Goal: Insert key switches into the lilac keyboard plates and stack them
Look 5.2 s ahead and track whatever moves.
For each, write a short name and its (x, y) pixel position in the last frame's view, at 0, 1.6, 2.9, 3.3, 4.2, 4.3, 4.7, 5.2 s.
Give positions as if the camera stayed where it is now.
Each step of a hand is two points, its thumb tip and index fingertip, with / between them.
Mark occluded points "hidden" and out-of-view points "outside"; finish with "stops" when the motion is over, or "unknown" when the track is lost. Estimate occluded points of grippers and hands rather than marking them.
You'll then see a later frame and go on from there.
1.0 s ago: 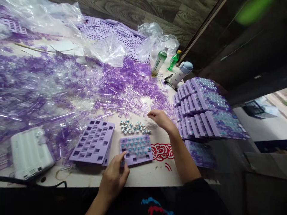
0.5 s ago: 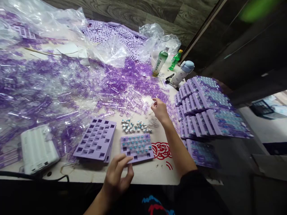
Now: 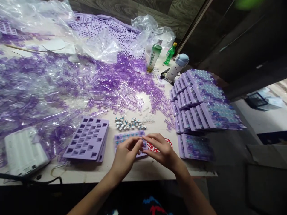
translucent purple keycap: (143, 139) (145, 145) hidden hidden hidden hidden hidden hidden
left hand: (142, 142)/(144, 140) (140, 161)/(148, 147) (116, 192)/(121, 182) (110, 193)/(116, 186) (117, 164)/(117, 156) stops
right hand: (145, 150)/(143, 137) (146, 147)/(144, 143) unknown

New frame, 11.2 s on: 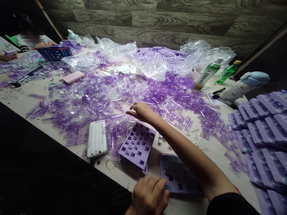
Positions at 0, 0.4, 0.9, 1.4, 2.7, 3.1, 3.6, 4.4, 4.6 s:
lilac keyboard plate with blue switches: (180, 174) (178, 173) (178, 173) (178, 173) (180, 174) (181, 173) (182, 175) (183, 178) (185, 179)
translucent purple keycap: hidden (124, 121) (197, 173) (207, 181) (224, 161) (224, 194) stops
translucent purple keycap: hidden hidden hidden hidden hidden hidden hidden (234, 159) (207, 171)
left hand: (164, 190)/(167, 180) (164, 188)/(167, 180) (203, 180)/(203, 177) (190, 180)/(186, 177) (168, 181)/(173, 171) (182, 195)/(186, 184) (174, 188)/(173, 171) (172, 188)/(168, 169) (171, 188)/(166, 168)
right hand: (126, 113)/(132, 114) (123, 126)/(126, 126) (211, 182)/(207, 177) (212, 192)/(206, 176) (227, 164)/(223, 156) (231, 182)/(225, 177) (223, 152)/(216, 147) (233, 163)/(227, 160) (209, 173)/(207, 170)

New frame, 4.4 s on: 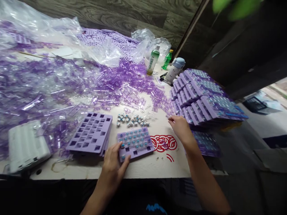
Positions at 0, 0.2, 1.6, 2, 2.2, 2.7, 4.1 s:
translucent purple keycap: (169, 119) (147, 131) (121, 144) (121, 145) (121, 145) hidden hidden
left hand: (128, 156)/(123, 142) (125, 155)/(121, 143) (111, 163)/(122, 144) (111, 162)/(121, 145) (111, 162)/(121, 144) (118, 158)/(122, 145) (121, 162)/(121, 150)
right hand: (169, 121)/(166, 121) (148, 131)/(148, 130) (125, 148)/(122, 144) (123, 151)/(118, 148) (122, 152)/(119, 151) (136, 122)/(134, 123) (122, 126)/(119, 121)

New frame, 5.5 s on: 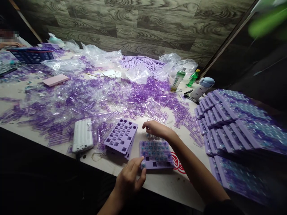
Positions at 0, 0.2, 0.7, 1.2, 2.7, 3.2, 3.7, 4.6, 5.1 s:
right hand: (149, 131)/(143, 129) (147, 132)/(142, 129) (144, 123)/(141, 124) unknown

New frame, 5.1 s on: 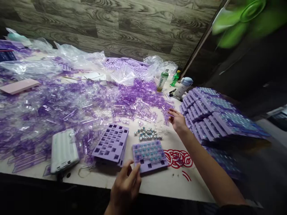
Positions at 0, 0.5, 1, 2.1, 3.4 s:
left hand: (137, 171)/(141, 164) (139, 172)/(141, 166) (139, 173)/(140, 165) (138, 173)/(139, 164) (142, 177)/(141, 168)
right hand: (168, 110)/(169, 110) (174, 120)/(171, 119) (170, 123)/(167, 121) (164, 115)/(163, 115) (187, 159)/(186, 149)

